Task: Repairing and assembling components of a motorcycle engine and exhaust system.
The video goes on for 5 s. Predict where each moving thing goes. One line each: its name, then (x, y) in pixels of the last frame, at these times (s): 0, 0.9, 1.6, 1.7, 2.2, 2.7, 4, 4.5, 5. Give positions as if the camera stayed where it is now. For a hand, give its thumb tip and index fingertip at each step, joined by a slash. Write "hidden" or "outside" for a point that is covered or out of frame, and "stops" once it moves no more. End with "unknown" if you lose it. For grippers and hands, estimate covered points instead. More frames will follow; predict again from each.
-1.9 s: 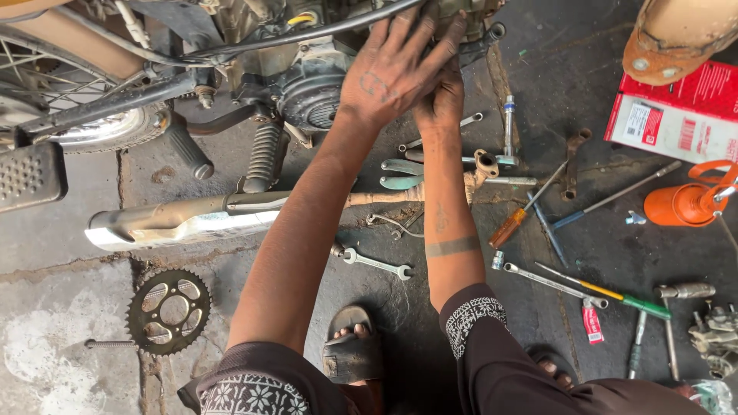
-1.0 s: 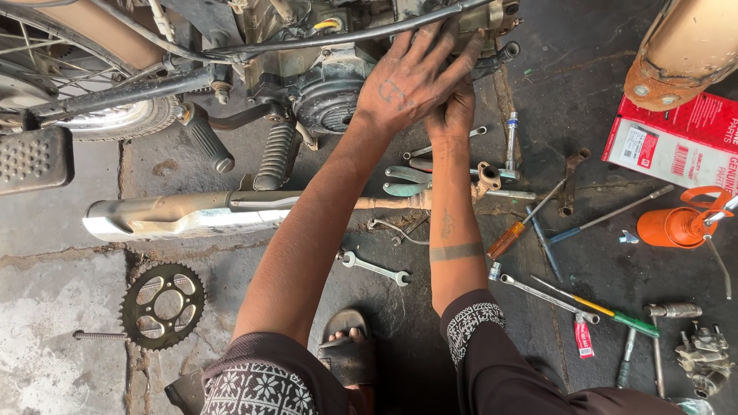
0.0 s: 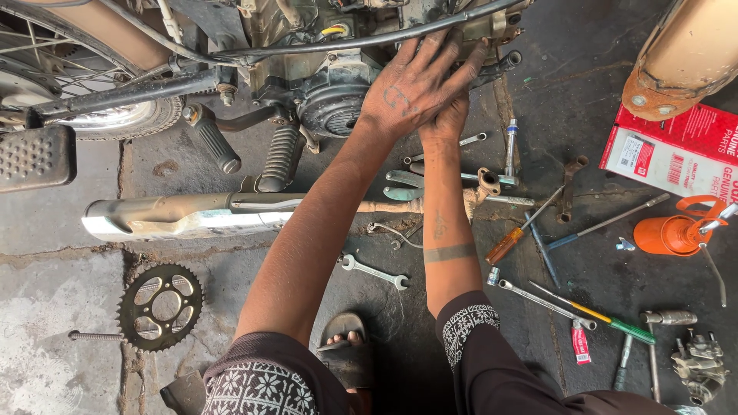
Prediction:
left hand: (439, 83)/(483, 46) (451, 83)/(487, 51) (453, 82)/(491, 51) (451, 85)/(490, 51) (445, 79)/(479, 41) (471, 122)/(504, 102) (294, 155)/(275, 138) (300, 90)/(284, 97) (283, 96)/(300, 103)
right hand: (457, 74)/(446, 59) (463, 67)/(453, 55) (463, 68)/(449, 53) (465, 69)/(448, 55) (455, 114)/(448, 109) (496, 154)/(500, 152) (308, 150)/(309, 131) (313, 303)/(305, 287) (279, 128)/(281, 125)

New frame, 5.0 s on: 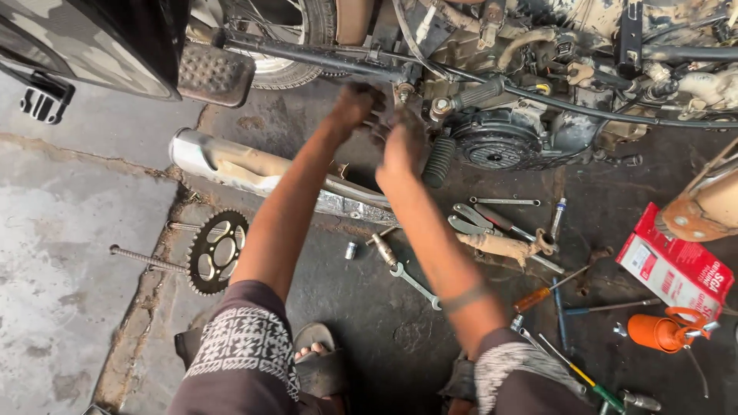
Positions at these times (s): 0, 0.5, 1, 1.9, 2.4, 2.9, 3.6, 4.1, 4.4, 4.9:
left hand: (380, 88)/(386, 99) (376, 60)/(372, 78) (366, 58)/(363, 75) (372, 65)/(374, 81) (375, 62)/(374, 77) (371, 64)/(371, 76) (372, 59)/(371, 71) (371, 59)/(372, 78) stops
right hand: (391, 111)/(388, 109) (379, 84)/(384, 79) (386, 83)/(382, 82) (394, 83)/(381, 81) (389, 74)/(379, 71) stops

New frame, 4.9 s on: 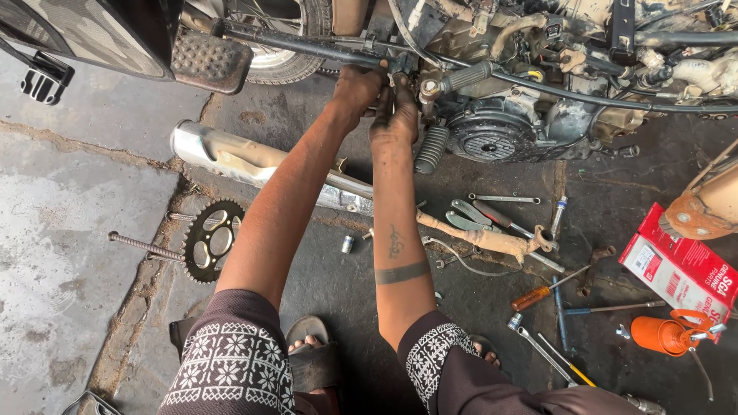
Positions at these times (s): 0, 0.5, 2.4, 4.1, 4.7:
sliding T-handle socket wrench: (643, 405) (643, 405) (643, 405) hidden (606, 316)
left hand: (385, 64)/(389, 83) (386, 64)/(386, 78) (396, 95)/(400, 81) (356, 59)/(372, 61) (373, 91)/(369, 65)
right hand: (410, 80)/(400, 81) (411, 79)/(402, 78) (419, 265)/(418, 260) (601, 383)/outside (616, 284)/(615, 286)

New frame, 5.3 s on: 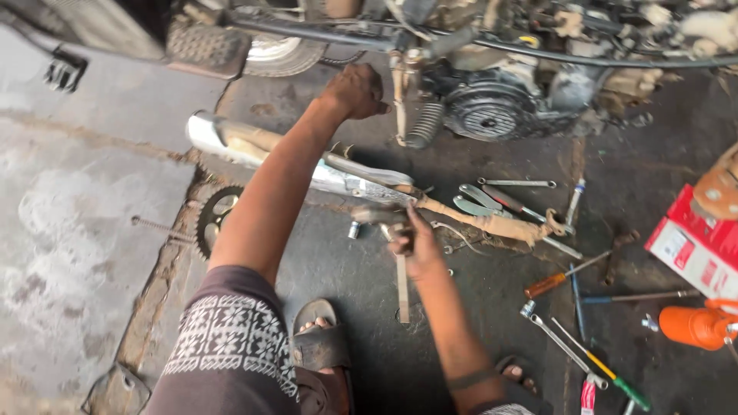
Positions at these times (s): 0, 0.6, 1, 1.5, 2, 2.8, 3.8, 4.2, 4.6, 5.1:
sliding T-handle socket wrench: (395, 236) (361, 191) (355, 169) (350, 121) (373, 89) (376, 65) (384, 63) (378, 99) (358, 190) (324, 268)
left hand: (390, 109)/(371, 89) (426, 132)/(405, 170) (404, 126)/(394, 123) (387, 91)/(392, 95) (388, 102)/(388, 102) (386, 87)/(377, 81) (384, 81)/(372, 76) (387, 67)/(376, 75) (409, 48)/(404, 53) (362, 70)/(347, 49)
right hand: (413, 204)/(392, 214) (389, 150)/(399, 138) (380, 138)/(419, 124) (388, 101)/(376, 104) (394, 101)/(402, 96) (390, 103)/(412, 101) (384, 101)/(408, 97) (385, 131)/(402, 128) (381, 211)/(374, 221) (325, 267)/(336, 263)

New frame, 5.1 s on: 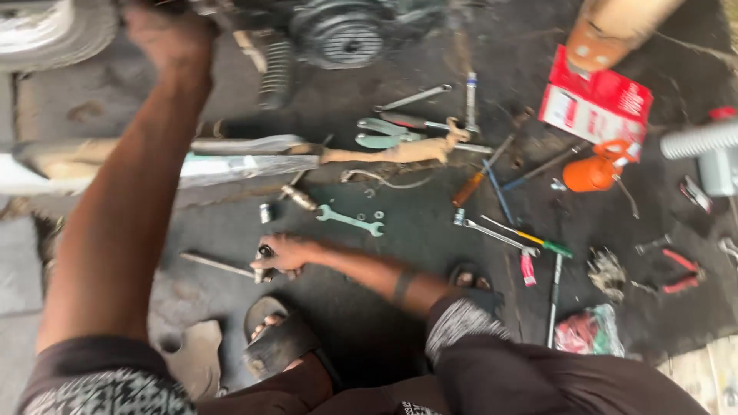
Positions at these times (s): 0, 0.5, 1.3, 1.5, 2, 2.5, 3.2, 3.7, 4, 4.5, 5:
sliding T-handle socket wrench: (248, 272) (262, 245) stops
ratchet wrench with red-black handle and extension: (469, 129) (469, 129) (490, 25) (516, 62) (499, 139) (493, 159) (497, 179) (522, 170) (520, 165) (511, 189) (505, 197)
small chrome socket with blue band: (472, 80) (472, 80) outside (446, 20) hidden hidden hidden hidden hidden (445, 177) (445, 177)
small chrome socket with blue band: (459, 216) (459, 216) (459, 216) (459, 216) (459, 216) (459, 216) (459, 216) (459, 216) (459, 216) (458, 193) (477, 131)
left hand: (191, 33)/(158, 10) (154, 18)/outside (331, 110)/(328, 101) (439, 102)/(456, 54) (453, 111)/(427, 115) (449, 126)/(427, 125) (464, 145)/(442, 138) (445, 188)/(458, 174) (429, 193)/(431, 185) (448, 203)/(437, 193) (443, 122)/(448, 115)
right hand: (253, 267)/(264, 257) (455, 97)/(465, 99) (462, 28)/(473, 37) (491, 71)/(491, 43) (488, 159)/(479, 142) (481, 180)/(482, 169) (488, 197)/(491, 187) (513, 186)/(514, 171) (504, 179)/(508, 170) (500, 200)/(491, 171) (496, 204)/(488, 178)

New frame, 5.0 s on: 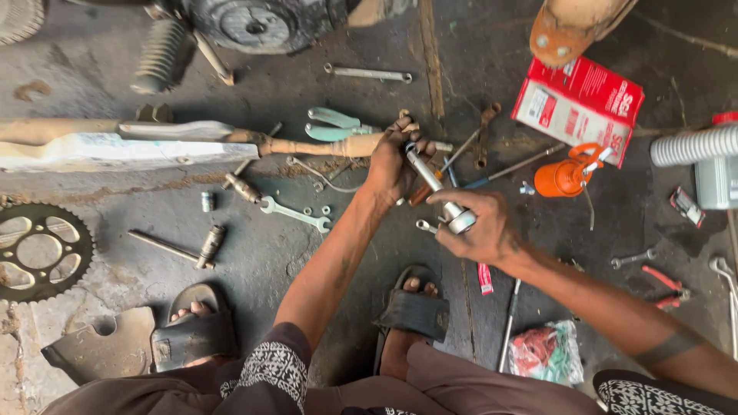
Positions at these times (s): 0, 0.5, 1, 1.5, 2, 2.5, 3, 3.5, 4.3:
chrome exhaust muffler with rusty pipe: (144, 144) (144, 144) (144, 144) (144, 144) (144, 144) (144, 144) (141, 153) (36, 134) outside
ratchet wrench with red-black handle and extension: (460, 220) (461, 214) (456, 215) (358, 176) (260, 143) (249, 118) (290, 141) (290, 141) (227, 96)
small chrome socket with blue band: (412, 150) hidden hidden hidden (94, 67) outside (60, 118) (46, 124) (19, 17)
left hand: (403, 128)/(409, 121) (371, 102)/(396, 99) (363, 110)/(397, 118) (337, 88)/(325, 102) (227, 49)/(228, 60) (262, 85)/(270, 91) (259, 137)/(252, 124) (139, 102)/(127, 104) (190, 32)/(227, 51)
right hand: (442, 230)/(433, 201) (437, 222)/(425, 196) (429, 224)/(418, 203) (335, 204)/(331, 139) (242, 170)/(256, 131) (240, 131)/(267, 116) (291, 165)/(308, 131) (293, 162)/(310, 134) (217, 118)/(243, 89)

